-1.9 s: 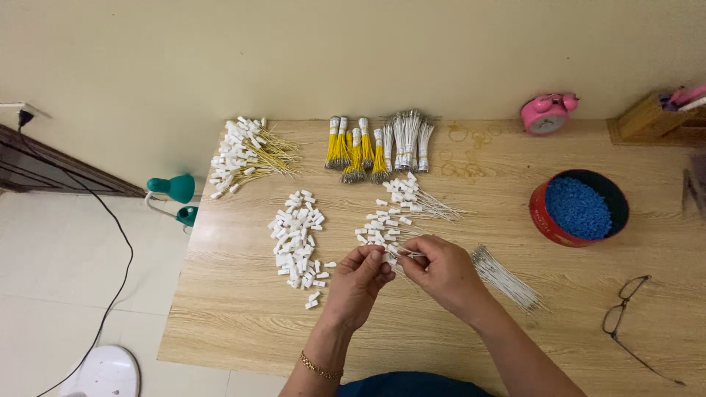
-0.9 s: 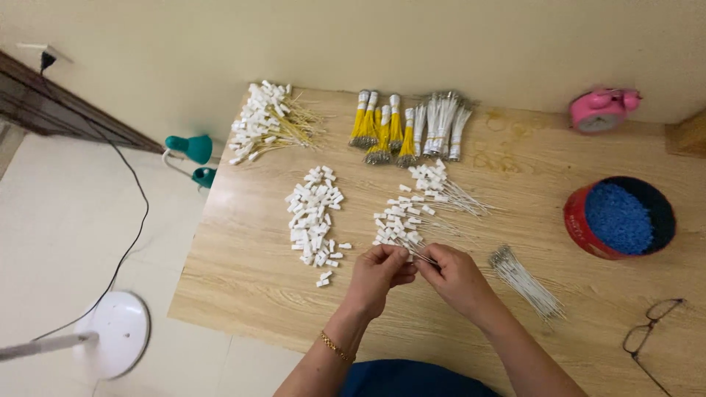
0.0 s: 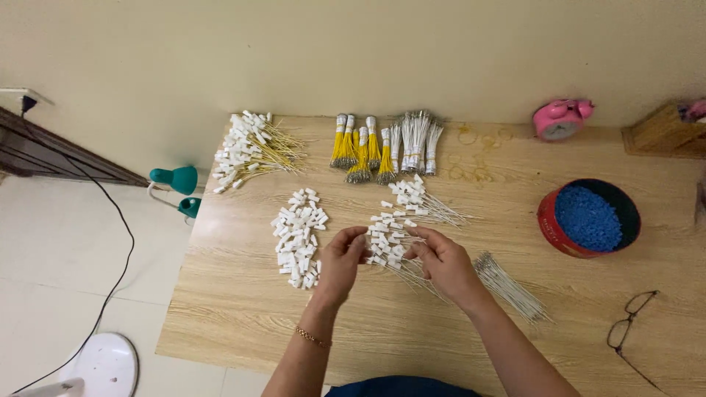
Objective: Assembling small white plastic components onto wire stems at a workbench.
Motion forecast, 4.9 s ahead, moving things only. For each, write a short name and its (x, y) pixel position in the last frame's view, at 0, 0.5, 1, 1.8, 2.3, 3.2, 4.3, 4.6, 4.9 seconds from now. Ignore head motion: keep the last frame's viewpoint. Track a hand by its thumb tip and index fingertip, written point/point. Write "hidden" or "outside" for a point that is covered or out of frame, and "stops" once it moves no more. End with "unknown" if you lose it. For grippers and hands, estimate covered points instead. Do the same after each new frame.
small bunch of white wires: (417, 241) (415, 247) (414, 249) (411, 254) (409, 261) hidden hidden hidden hidden
white plastic connector: (365, 238) (395, 245) (386, 244) (391, 251) hidden hidden hidden hidden hidden
white plastic connector: (331, 268) (331, 268) (331, 268) (331, 268) (315, 261) (381, 253) (392, 255) (402, 252) (410, 246)
left hand: (364, 239)/(368, 234) (393, 243)/(397, 244) (370, 241)/(374, 230) (380, 249)/(387, 242) (325, 277)/(326, 270) (376, 244)/(382, 233) (377, 245)/(382, 247) (385, 246)/(388, 248) (378, 250)/(381, 246)
right hand: (416, 247)/(409, 231) (405, 252)/(403, 244) (404, 255)/(404, 249) (400, 255)/(403, 254) (407, 262)/(405, 254) (408, 253)/(407, 249) (402, 256)/(406, 253) stops

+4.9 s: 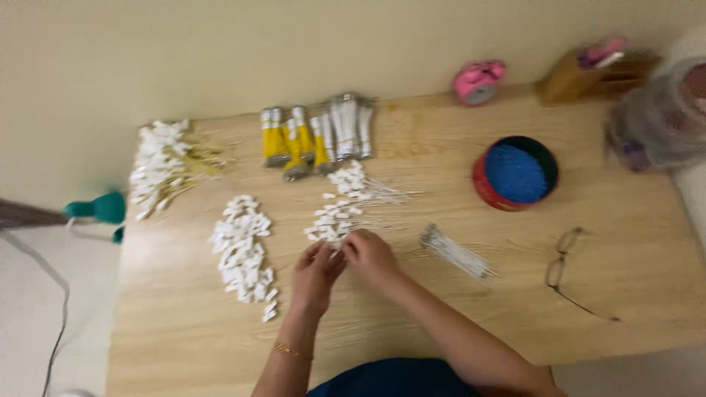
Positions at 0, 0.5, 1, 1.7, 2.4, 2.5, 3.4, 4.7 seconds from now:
bunch of metal-tipped white wires: hidden (450, 238) (459, 238) (481, 220) (445, 243) (417, 246) (375, 264) (379, 271)
left hand: (324, 248)/(326, 243) (286, 304)/(263, 292) (280, 298)/(272, 292) (280, 293)/(275, 283) (290, 241)/(297, 220) (308, 222)/(322, 200) (346, 252)/(356, 234) (353, 256)/(366, 243)
right hand: (345, 245)/(349, 244) (438, 232)/(451, 219) (452, 234)/(463, 233) (493, 196)/(474, 213) (433, 231)/(426, 240) (409, 245)/(398, 251) (367, 269)/(360, 263) (365, 275)/(371, 284)

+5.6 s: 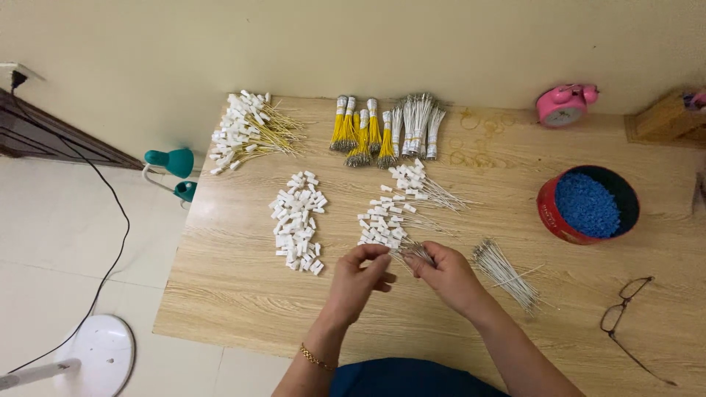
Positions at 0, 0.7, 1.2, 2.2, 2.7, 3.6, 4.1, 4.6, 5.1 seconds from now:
white plastic connector: (388, 255) (402, 263) (394, 248) (395, 248) (382, 253) (367, 269) hidden hidden hidden
white plastic connector: hidden hidden hidden hidden hidden (305, 250) (401, 258) (399, 255) (387, 248)
left hand: (384, 255)/(386, 252) (397, 255)/(402, 257) (375, 243)/(377, 232) (380, 246)/(376, 240) (379, 251)/(377, 248) (316, 257)/(317, 253) (400, 257)/(406, 252) (401, 258)/(405, 257) (376, 244)/(379, 238)
right hand: (410, 259)/(406, 259) (411, 260)/(410, 259) (412, 260)/(419, 255) (408, 260)/(415, 252) (408, 254)/(412, 258) (411, 265)/(412, 263) (412, 261)/(412, 261) (423, 253)/(420, 260) (420, 262)/(421, 259)

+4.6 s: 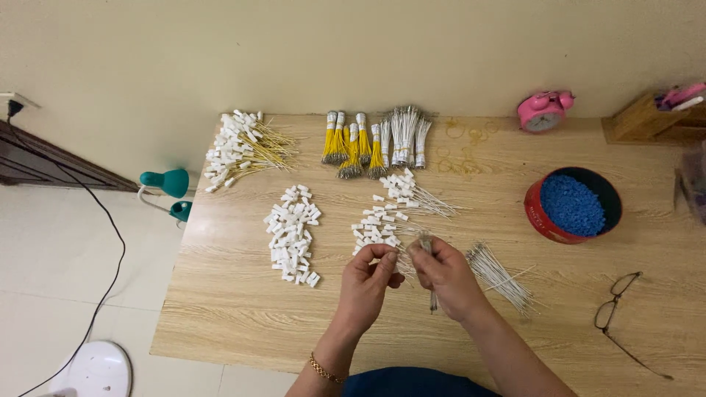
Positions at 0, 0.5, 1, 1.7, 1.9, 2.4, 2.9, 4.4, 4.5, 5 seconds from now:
bunch of metal-tipped white wires: (428, 258) (428, 255) (417, 256) (408, 253) (405, 256) (454, 245) (428, 261) (411, 256) stops
white plastic connector: (392, 256) (380, 249) (387, 250) (388, 255) (386, 258) (361, 277) (361, 277) hidden hidden hidden
white plastic connector: hidden hidden hidden hidden hidden hidden (298, 279) (376, 254) (377, 256) (378, 261)
left hand: (392, 256)/(396, 255) (368, 243)/(371, 238) (376, 245)/(377, 239) (377, 250)/(380, 249) (377, 252)/(380, 252) (351, 276)/(350, 265) (315, 289)/(316, 278) (362, 248)/(381, 248) (363, 249)/(383, 248) (362, 252)/(381, 254)
right hand: (413, 251)/(411, 259) (410, 258)/(411, 256) (400, 262)/(406, 253) (400, 260)/(407, 257) (395, 260)/(402, 259) (447, 241)/(442, 238) (415, 262)/(414, 261) (399, 262)/(401, 254) (397, 265)/(398, 256) (395, 268)/(400, 259)

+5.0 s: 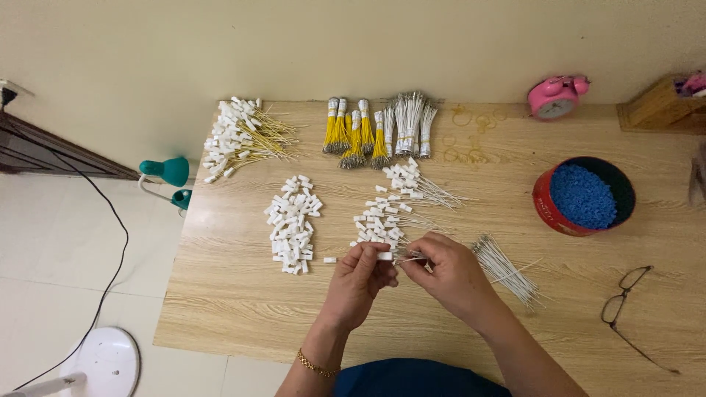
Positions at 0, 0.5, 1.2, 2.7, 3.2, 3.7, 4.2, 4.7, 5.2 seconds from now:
bunch of metal-tipped white wires: (419, 257) (410, 254) (435, 246) (426, 253) (420, 257) (418, 256) (409, 258) (416, 264) (419, 256)
white plastic connector: (385, 256) (387, 254) (372, 273) hidden hidden hidden hidden hidden hidden
white plastic connector: (329, 260) (329, 260) (329, 260) (394, 256) (386, 250) (391, 254) (390, 254) (379, 280) (379, 280)
left hand: (368, 247)/(387, 249) (375, 249)/(384, 250) (364, 265)/(360, 256) (388, 249)/(396, 252) (372, 243)/(379, 244) (377, 247)/(383, 251) (379, 250)/(382, 256) (314, 252)/(305, 239) (315, 247)/(313, 234)
right hand: (402, 265)/(408, 255) (400, 261)/(403, 258) (428, 245)/(423, 248) (406, 253)/(407, 247) (406, 261)/(409, 257) (399, 261)/(413, 264) (398, 263)/(401, 259) (411, 266)/(410, 259) (406, 260)/(407, 261)

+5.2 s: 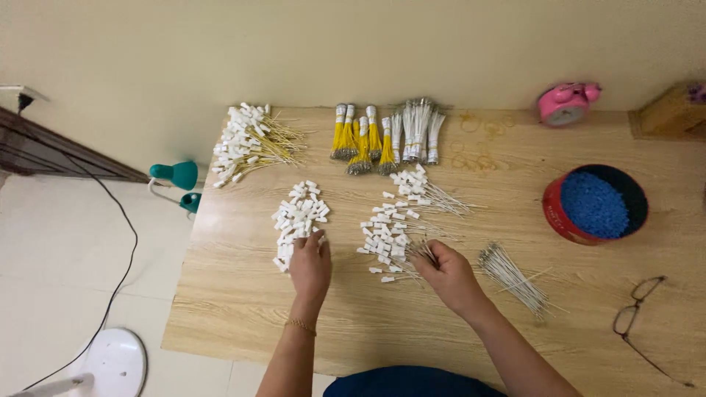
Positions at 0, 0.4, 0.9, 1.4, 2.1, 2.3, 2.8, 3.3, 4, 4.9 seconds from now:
bunch of metal-tipped white wires: (428, 255) (433, 256) (436, 255) (438, 253) (429, 257) (429, 253) (427, 256) (430, 258) (433, 248) (436, 241)
white plastic connector: (321, 236) (392, 243) (405, 254) (407, 259) (404, 250) (403, 250) (403, 249) (410, 250) (376, 275) hidden
white plastic connector: hidden hidden hidden hidden hidden hidden hidden hidden (316, 240) (408, 250)
left hand: (323, 246)/(320, 233) (385, 244)/(387, 233) (395, 249)/(397, 242) (398, 248)/(404, 245) (393, 245)/(395, 243) (390, 245)/(392, 245) (390, 243)/(393, 245) (400, 245)/(400, 247) (324, 246)/(319, 245) (404, 245)/(409, 245)
right hand: (415, 259)/(416, 260) (415, 261)/(416, 258) (418, 259)/(422, 259) (422, 256)/(419, 251) (415, 263)/(417, 252) (414, 261)/(416, 260) (416, 262)/(420, 253) (419, 260)/(420, 256) (428, 249)/(429, 255) (430, 245)/(424, 248)

